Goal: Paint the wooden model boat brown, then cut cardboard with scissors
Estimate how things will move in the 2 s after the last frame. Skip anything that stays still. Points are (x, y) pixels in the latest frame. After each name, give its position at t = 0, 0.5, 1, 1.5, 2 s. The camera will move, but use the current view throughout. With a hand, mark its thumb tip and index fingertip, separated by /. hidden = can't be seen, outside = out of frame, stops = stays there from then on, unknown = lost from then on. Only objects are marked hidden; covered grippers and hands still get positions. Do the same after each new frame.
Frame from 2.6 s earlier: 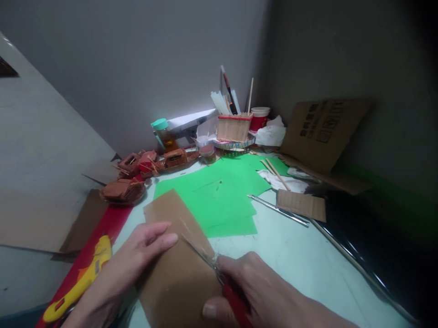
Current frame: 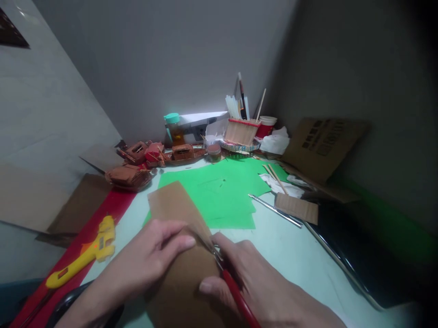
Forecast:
left hand: (197, 240)/(193, 257) (198, 234)/(186, 258) (200, 236)/(191, 256) (201, 237)/(188, 260) (206, 239)/(190, 259)
right hand: (198, 289)/(203, 258) (197, 280)/(198, 256) (197, 271)/(202, 271) (198, 268)/(204, 270) (196, 267)/(203, 266)

